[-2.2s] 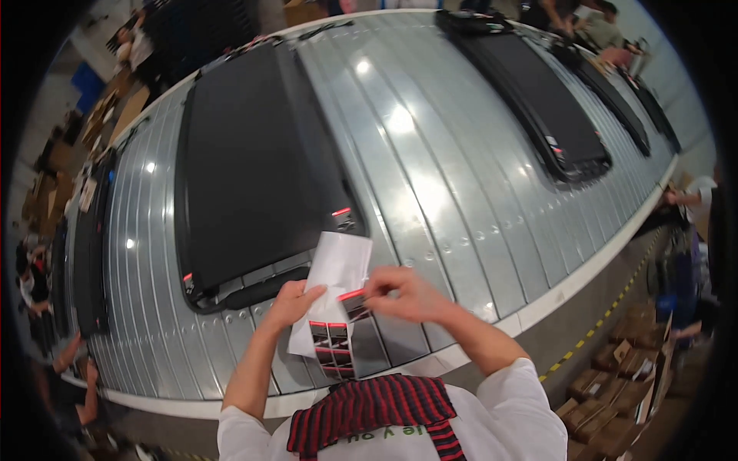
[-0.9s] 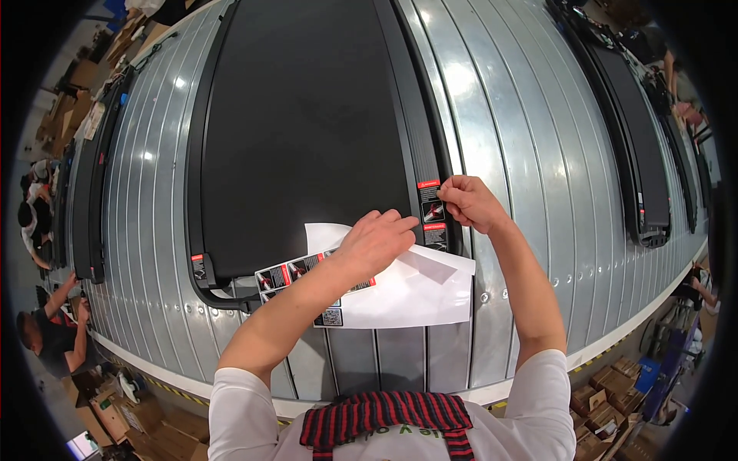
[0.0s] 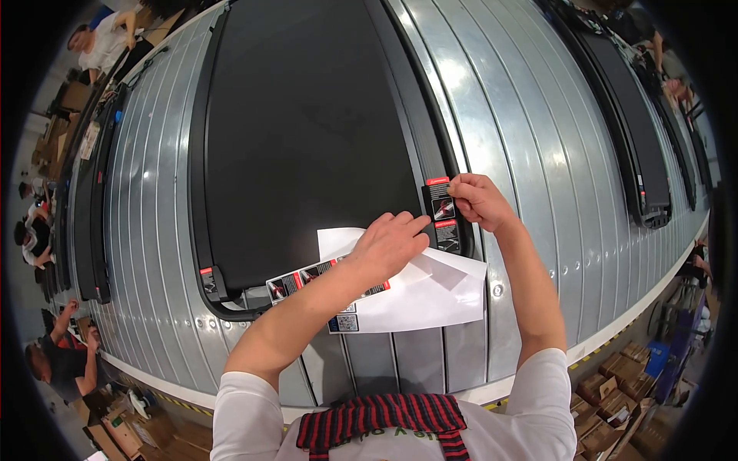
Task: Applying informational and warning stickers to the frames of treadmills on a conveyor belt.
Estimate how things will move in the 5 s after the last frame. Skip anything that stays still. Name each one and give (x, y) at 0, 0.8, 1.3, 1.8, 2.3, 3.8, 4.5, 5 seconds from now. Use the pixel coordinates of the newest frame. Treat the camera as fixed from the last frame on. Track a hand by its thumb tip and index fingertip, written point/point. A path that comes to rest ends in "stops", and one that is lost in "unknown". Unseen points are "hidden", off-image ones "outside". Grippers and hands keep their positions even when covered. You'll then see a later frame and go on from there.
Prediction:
white sticker backing sheets: (381, 285) (382, 285) (378, 286) (397, 281) (250, 372) (114, 357) (116, 360) (106, 362)
left hand: (409, 250)/(411, 247) (408, 249)/(410, 246) (408, 245)/(410, 245) (376, 265)/(371, 256) (208, 375)/(220, 343) (143, 378)/(138, 362) (138, 383)/(140, 371) (135, 391)/(141, 375)
right hand: (452, 186)/(457, 191) (447, 188)/(453, 191) (442, 199)/(461, 173) (489, 195)/(478, 183) (323, 389)/(325, 371) (156, 405)/(138, 401) (170, 412)/(162, 408) (162, 416)/(151, 417)

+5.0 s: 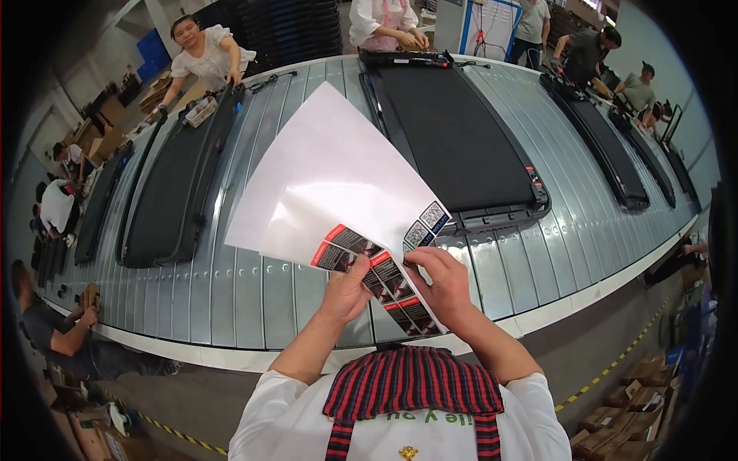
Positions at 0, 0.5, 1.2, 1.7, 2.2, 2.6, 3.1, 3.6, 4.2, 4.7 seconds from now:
white sticker backing sheets: (340, 207) (341, 205) (421, 255) (430, 249) (377, 294) (399, 255) (408, 248) (409, 240) stops
QR code sticker: hidden hidden (424, 283) (482, 246) (436, 173) (409, 170) stops
left hand: (359, 254)/(372, 239) (342, 244)/(346, 232) (409, 279)/(408, 274) (416, 280)/(413, 271) (359, 276)/(358, 278) (381, 242)/(387, 241) (391, 234)/(398, 232) (392, 225)/(397, 223) (398, 217)/(400, 216) (392, 221)/(396, 218)
right hand: (409, 270)/(411, 257) (413, 251)/(412, 251) (419, 272)/(418, 266) (462, 267)/(462, 264) (440, 193)/(441, 197) (419, 190)/(422, 194) stops

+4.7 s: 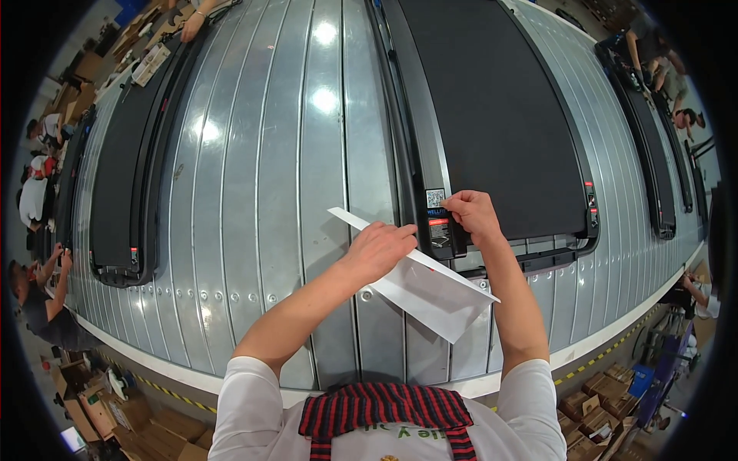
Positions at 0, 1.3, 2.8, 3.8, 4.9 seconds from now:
white sticker backing sheets: (421, 282) (415, 282) (421, 283) (164, 354) (97, 347)
red and black warning sticker: hidden hidden hidden (156, 381) (119, 373)
left hand: (398, 250)/(404, 245) (390, 244)/(393, 242) (414, 240)/(414, 239) (169, 390)/(172, 378) (108, 364)/(112, 354)
right hand: (444, 202)/(448, 206) (445, 200)/(446, 204) (450, 203)/(452, 206) (212, 361)/(214, 353) (119, 375)/(113, 369)

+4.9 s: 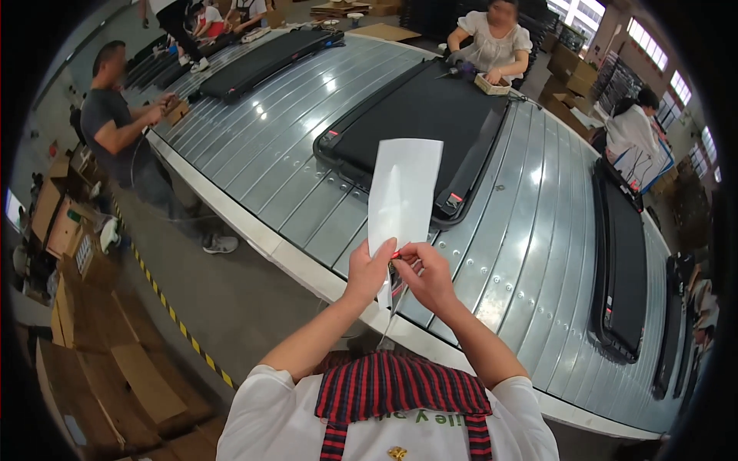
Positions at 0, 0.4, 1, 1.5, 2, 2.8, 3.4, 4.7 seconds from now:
white sticker backing sheets: (401, 213) (439, 247) (431, 184) (418, 171) (404, 170) (406, 170) (403, 170) (426, 214)
red and black warning sticker: (395, 260) (410, 239) (428, 212) (426, 203) (406, 207) (420, 189) (377, 179) (462, 219)
left hand: (391, 239)/(392, 235) (431, 254)/(432, 253) (435, 194)/(435, 199) (424, 189)/(425, 198) (415, 193)/(411, 205) (400, 169)/(399, 182) (397, 189)/(397, 194) (426, 223)/(422, 225)
right hand: (401, 263)/(405, 252) (468, 196)/(472, 185) (429, 215)/(433, 212) (416, 210)/(421, 209) (411, 206)/(416, 207) (433, 191)/(430, 196) (389, 185)/(387, 175) (454, 230)/(483, 196)

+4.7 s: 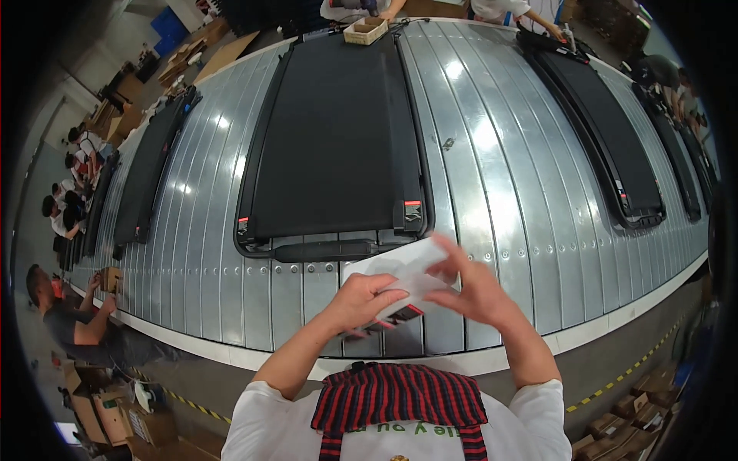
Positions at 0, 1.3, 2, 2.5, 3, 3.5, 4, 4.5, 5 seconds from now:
white sticker backing sheets: (394, 282) (371, 242) (372, 242) (370, 243) (371, 241) (370, 241) (322, 234) (210, 253) (167, 256)
red and black warning sticker: (438, 277) (417, 195) (416, 196) (417, 195) (416, 194) (418, 194) (413, 184) stops
QR code sticker: hidden hidden hidden hidden hidden hidden hidden (261, 316) (199, 305)
left hand: (400, 297)/(397, 294) (390, 222)/(393, 217) (389, 221)/(396, 217) (390, 220)/(395, 216) (394, 220)/(400, 217) (395, 219)/(397, 216) (296, 208)/(306, 201) (219, 294)/(232, 269) (173, 293)/(189, 275)
right hand: (437, 291)/(447, 230) (420, 184)/(426, 188) (418, 184)/(422, 189) (419, 184)/(423, 189) (419, 188)/(425, 193) (417, 178)/(445, 158) (359, 239)/(363, 228) (238, 261)/(241, 240) (195, 316)/(194, 306)

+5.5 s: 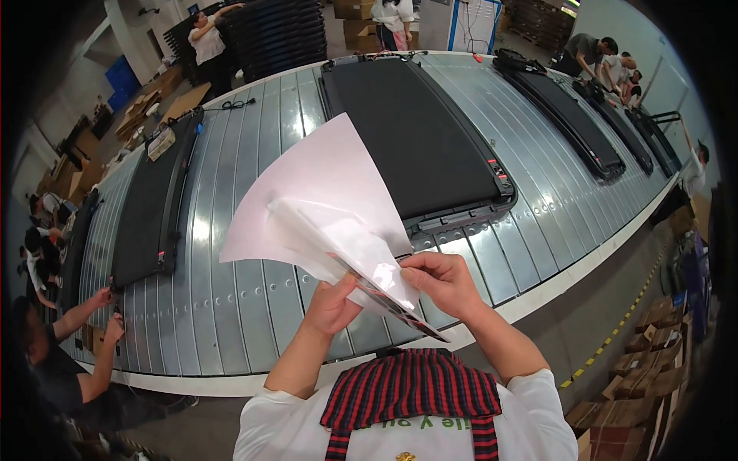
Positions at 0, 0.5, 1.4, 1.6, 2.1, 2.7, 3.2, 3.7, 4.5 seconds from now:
white sticker backing sheets: (329, 225) (332, 236) (374, 248) (360, 256) (349, 281) (358, 243) stops
QR code sticker: (398, 267) (419, 241) (359, 282) (381, 256) (379, 199) (366, 203) stops
left hand: (348, 276)/(363, 248) (337, 258)/(336, 254) (369, 275)/(367, 270) (339, 283)/(338, 277) (327, 271)/(331, 271) (344, 237)/(350, 231) (348, 231)/(349, 230) (351, 231)/(354, 228) (340, 235)/(342, 233)
right hand: (405, 275)/(399, 271) (427, 233)/(424, 235) (371, 275)/(370, 269) (397, 252)/(398, 250) (386, 196)/(389, 199) (372, 199)/(375, 202) (374, 199)/(377, 201) (374, 199)/(377, 201) (368, 216)/(363, 201)

